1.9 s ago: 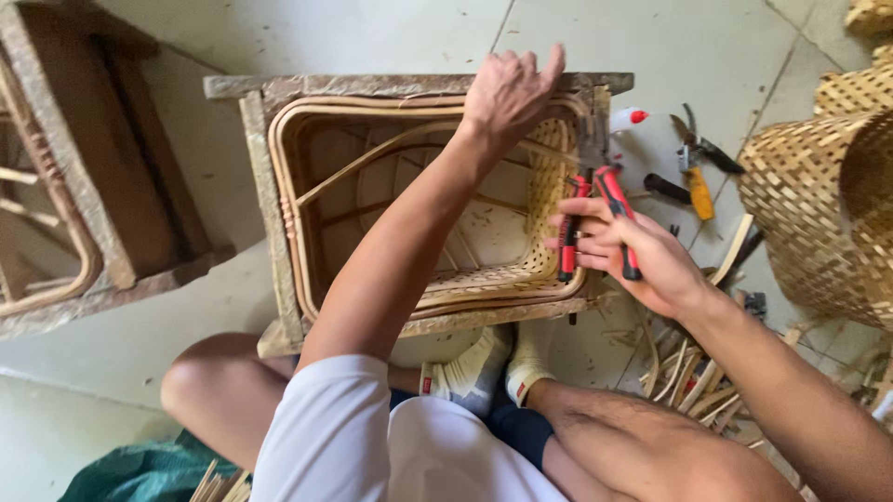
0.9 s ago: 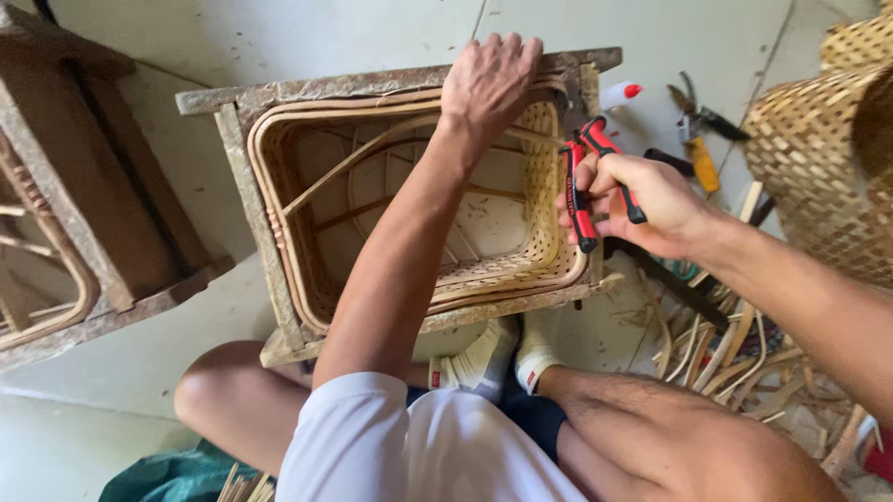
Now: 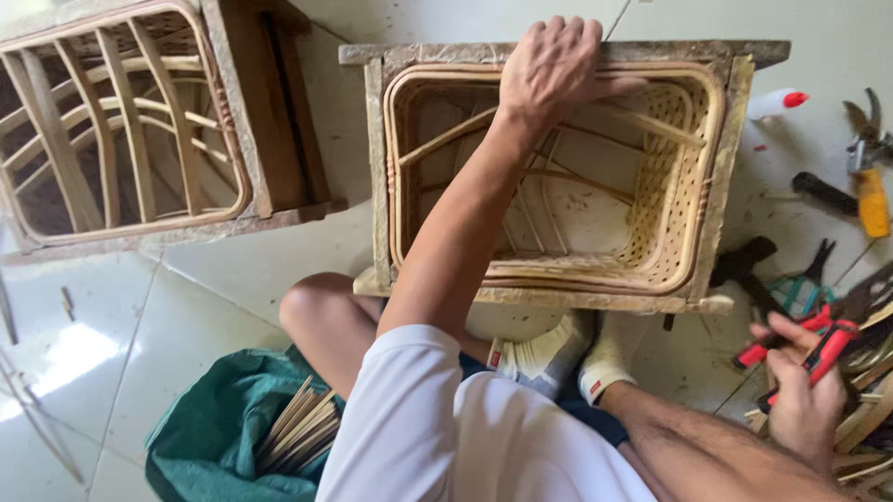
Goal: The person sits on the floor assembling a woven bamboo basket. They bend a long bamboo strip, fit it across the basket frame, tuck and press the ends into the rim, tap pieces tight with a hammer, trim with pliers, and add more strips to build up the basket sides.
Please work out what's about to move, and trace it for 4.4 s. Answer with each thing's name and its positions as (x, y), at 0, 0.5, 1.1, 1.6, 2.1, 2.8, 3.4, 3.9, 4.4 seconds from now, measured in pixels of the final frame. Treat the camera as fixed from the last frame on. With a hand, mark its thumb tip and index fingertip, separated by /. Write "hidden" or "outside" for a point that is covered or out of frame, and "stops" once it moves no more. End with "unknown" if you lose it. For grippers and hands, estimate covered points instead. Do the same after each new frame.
woven basket in wooden frame: (551, 179) (550, 187) (550, 187) (532, 191) (534, 185) (526, 188) (524, 185) (511, 186) (523, 197)
red-handled pliers: (809, 342) (723, 345) (677, 354) stops
short pale bamboo strip: outside outside outside outside (836, 342) (681, 224) (670, 210) (695, 220) hidden
left hand: (638, 83)/(575, 37) (422, 202)/(372, 172) (518, 314)/(521, 256) (537, 322)/(530, 286) (548, 316)/(558, 273) (560, 326)/(566, 291) (554, 304)/(570, 265) (602, 110)/(561, 73) (500, 209)/(507, 175)
right hand: (775, 355)/(770, 332) (692, 360)/(693, 359) (716, 364)/(727, 359) (831, 353)/(832, 345) outside (711, 111)/(710, 82) (659, 117)/(666, 87) (735, 138)/(759, 101) (828, 383)/(841, 373)

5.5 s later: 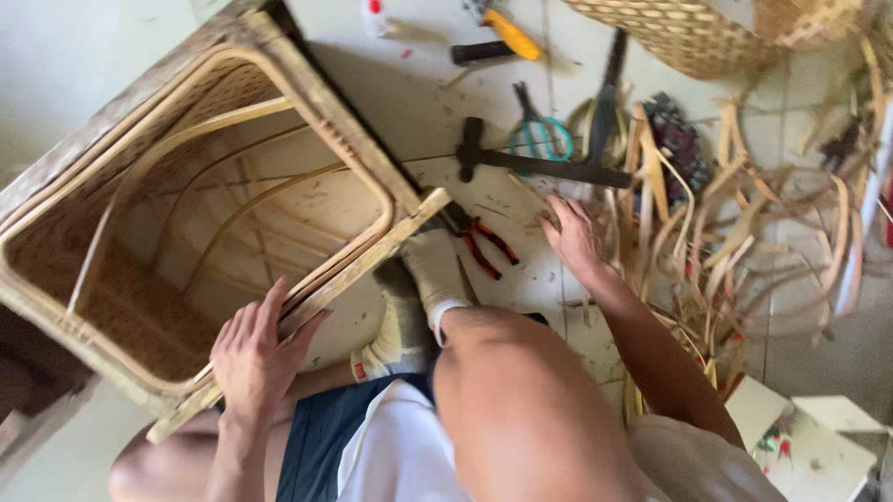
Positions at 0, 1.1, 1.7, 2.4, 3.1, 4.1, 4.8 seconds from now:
woven basket in wooden frame: (202, 216) (230, 170) (225, 171) (214, 146) (267, 170) (216, 217) (250, 169)
red-handled pliers: (479, 237) (479, 237) (479, 237) (479, 237) (479, 237) (479, 237) (502, 212)
long curved bamboo strip: (555, 220) (181, 142) (205, 171) (213, 162) (175, 150) (173, 161) (173, 161)
left hand: (320, 315)/(281, 280) (133, 290)/(63, 294) (110, 294)/(49, 299) (118, 295)/(70, 259) (145, 296)/(95, 285) (149, 346)/(122, 350) (60, 268)/(67, 251)
right hand: (546, 221)/(551, 199) (58, 213)/(21, 202) (75, 243)/(55, 250) (97, 242)/(89, 249) (102, 203)/(62, 156) (498, 201)/(501, 176) (514, 229)/(517, 193)

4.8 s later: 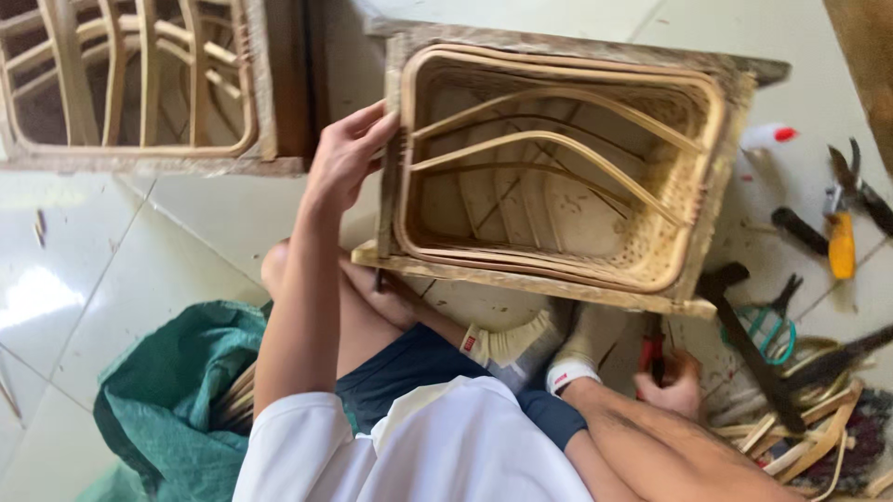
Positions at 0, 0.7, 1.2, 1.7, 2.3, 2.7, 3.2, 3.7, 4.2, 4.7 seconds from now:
woven basket in wooden frame: (558, 170) (549, 150) (542, 151) (541, 153) (542, 159) (534, 151) (531, 147) (532, 164) (546, 172) (546, 172)
red-handled pliers: (653, 356) (643, 196) (458, 84) (467, 88) (480, 173) (468, 149) (460, 152) (465, 163) (483, 251) (507, 261)
left hand: (391, 116)/(392, 101) (435, 90)/(421, 65) (441, 92)/(419, 60) (437, 92)/(423, 58) (415, 198)/(411, 169) (418, 203)/(406, 172) (419, 206)/(405, 176) (395, 213)/(395, 194) (395, 259)/(388, 278) (436, 252)/(438, 269)
right hand: (641, 372)/(671, 350) (670, 258)/(654, 210) (517, 132)/(513, 118) (537, 133)/(533, 123) (520, 213)/(514, 199) (531, 187)/(519, 169) (522, 186)/(530, 186) (526, 190)/(527, 167) (520, 285)/(513, 249) (551, 289)/(522, 255)

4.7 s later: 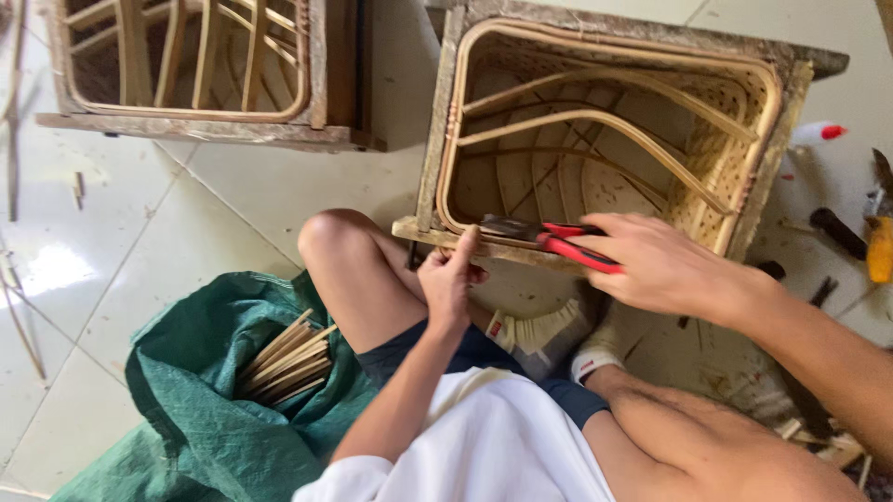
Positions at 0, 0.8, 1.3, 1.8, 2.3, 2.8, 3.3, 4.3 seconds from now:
woven basket in wooden frame: (607, 142) (607, 142) (582, 161) (573, 158) stops
red-handled pliers: (551, 240) (531, 231) (734, 367) (708, 416) (786, 299) (779, 266) (772, 274) (685, 352)
left hand: (469, 234)/(469, 252) (467, 253)/(468, 267) (569, 294)/(614, 246) (652, 294)/(652, 285) (642, 297)/(636, 291) (661, 305)/(652, 298) (655, 300)/(651, 294) (567, 293)/(583, 263)
right hand: (590, 274)/(562, 239) (558, 279)/(565, 259) (704, 381)/(754, 392) (683, 423)/(686, 426) (859, 335)/(826, 291) (838, 305)/(805, 244) (833, 297)/(821, 265) (678, 376)/(684, 381)

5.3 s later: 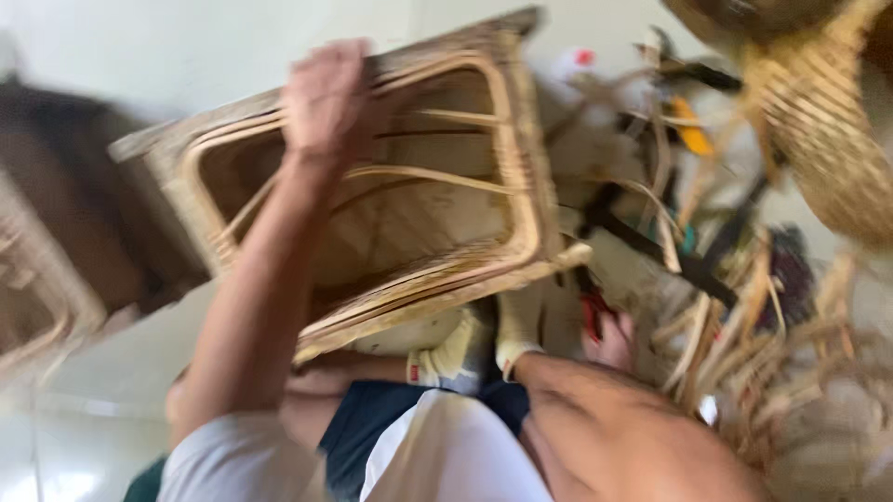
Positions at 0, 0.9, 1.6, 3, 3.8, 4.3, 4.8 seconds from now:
woven basket in wooden frame: (370, 195) (374, 188) (390, 191) (385, 187) (366, 185) stops
dark hammer: (649, 248) (663, 236) (479, 38) (590, 45) (605, 181) (634, 214) (531, 68)
left hand: (409, 93)/(353, 58) (416, 89)/(352, 17) (432, 78)/(372, 42) (398, 88)/(327, 74) (384, 88)/(314, 74) (392, 99)/(337, 34) (430, 74)/(372, 41)
right hand: (586, 323)/(594, 306) (656, 228)/(646, 226) (519, 44)/(512, 40) (629, 41)/(627, 82) (578, 187)/(576, 167) (608, 209)/(602, 206) (522, 60)/(512, 41)

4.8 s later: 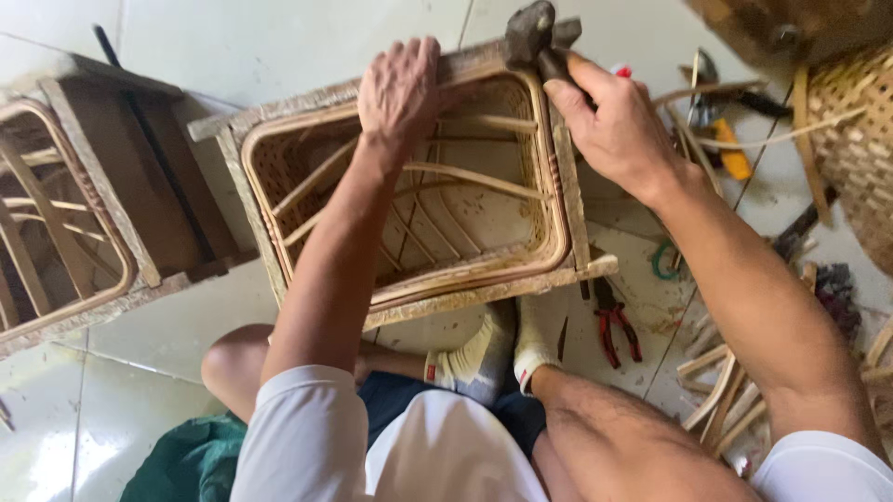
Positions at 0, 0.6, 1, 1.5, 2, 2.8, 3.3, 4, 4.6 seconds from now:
dark hammer: (565, 81) (672, 323) (659, 346) (661, 371) stops
thin bamboo strip: hidden hidden hidden (688, 144) (693, 145) (565, 193) (555, 191) (538, 175) (535, 172)
left hand: (475, 88)/(424, 55) (464, 318)/(455, 273) (458, 311)/(449, 283) (460, 315)/(446, 276) (461, 314)/(454, 278) (493, 309)/(486, 280) (493, 316)/(490, 278) (474, 102)/(455, 42) (451, 108)/(453, 32)
right hand: (562, 78)/(555, 60) (664, 323)/(677, 310) (643, 345)/(662, 334) (684, 148)/(701, 128) (694, 171)/(714, 164) (562, 85)/(554, 55) (544, 103)/(538, 73) (500, 116)/(499, 90) (603, 110)/(590, 105)

